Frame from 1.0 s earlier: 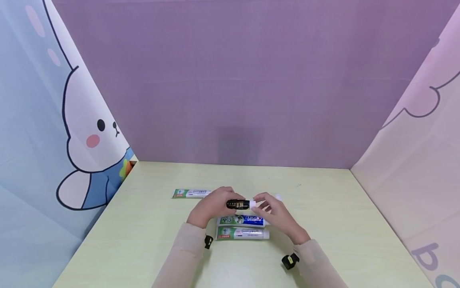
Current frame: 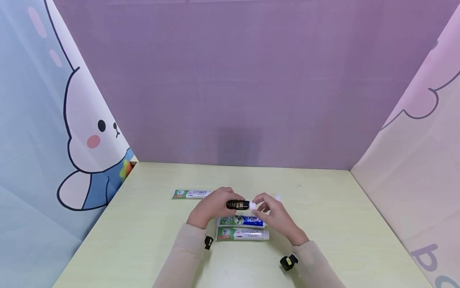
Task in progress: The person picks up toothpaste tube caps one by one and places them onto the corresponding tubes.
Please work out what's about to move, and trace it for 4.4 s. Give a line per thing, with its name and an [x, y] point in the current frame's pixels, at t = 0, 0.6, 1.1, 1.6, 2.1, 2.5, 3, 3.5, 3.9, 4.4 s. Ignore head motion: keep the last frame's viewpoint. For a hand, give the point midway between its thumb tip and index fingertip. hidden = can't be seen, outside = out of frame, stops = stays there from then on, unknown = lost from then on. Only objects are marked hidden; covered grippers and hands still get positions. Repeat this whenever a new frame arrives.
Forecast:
white cap of the black tube: [252, 206] [252, 204] [252, 204] [253, 205] [253, 205] [254, 204] [254, 204] [255, 204] [260, 203] [265, 202]
left hand: [239, 207] [238, 207] [238, 207] [239, 207] [240, 208] [241, 206] [240, 205] [240, 204] [230, 203] [218, 202]
right hand: [251, 209] [251, 206] [250, 205] [250, 207] [251, 207] [252, 206] [250, 206] [252, 207] [257, 206] [262, 205]

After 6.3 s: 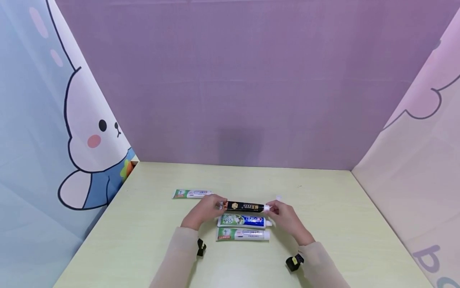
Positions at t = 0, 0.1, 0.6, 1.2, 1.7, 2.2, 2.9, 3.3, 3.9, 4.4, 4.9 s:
left hand: [225, 207] [225, 207] [225, 208] [226, 208] [222, 205] [213, 199] [202, 195] [200, 196] [200, 196] [200, 197] [206, 198]
right hand: [265, 210] [264, 211] [263, 214] [263, 212] [264, 212] [269, 213] [274, 215] [275, 215] [275, 216] [276, 215] [277, 212]

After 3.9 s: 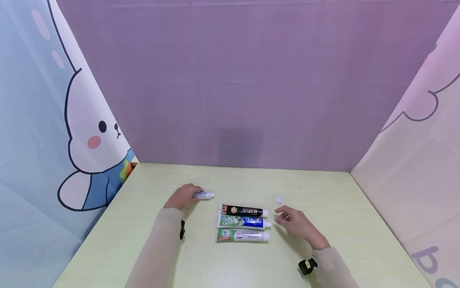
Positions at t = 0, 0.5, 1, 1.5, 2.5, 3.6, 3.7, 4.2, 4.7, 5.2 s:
green and white toothpaste tube: [199, 195] [199, 195] [204, 197] [209, 198] [216, 200] [219, 199] [219, 200] [221, 199] [224, 199] [226, 200]
left hand: [200, 197] [199, 198] [206, 199] [210, 200] [219, 203] [222, 203] [222, 203] [224, 203] [227, 203] [229, 204]
right hand: [274, 217] [276, 216] [277, 213] [279, 206] [276, 199] [278, 204] [278, 204] [276, 205] [272, 206] [267, 205]

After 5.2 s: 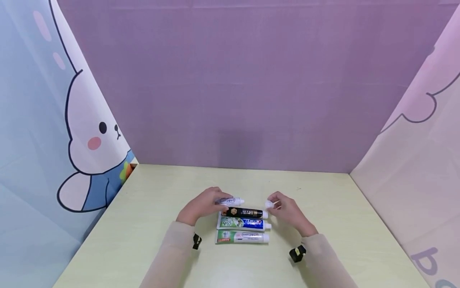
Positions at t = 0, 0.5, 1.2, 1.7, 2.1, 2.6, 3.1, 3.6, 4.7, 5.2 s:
green and white toothpaste tube: [226, 202] [232, 204] stops
white cap of the green tube: [270, 204] [262, 204] [256, 206] stops
left hand: [229, 205] [233, 206] [237, 207] stops
right hand: [267, 206] [258, 206] [255, 208] [253, 209] [251, 207] [252, 206] [254, 201] [254, 208] stops

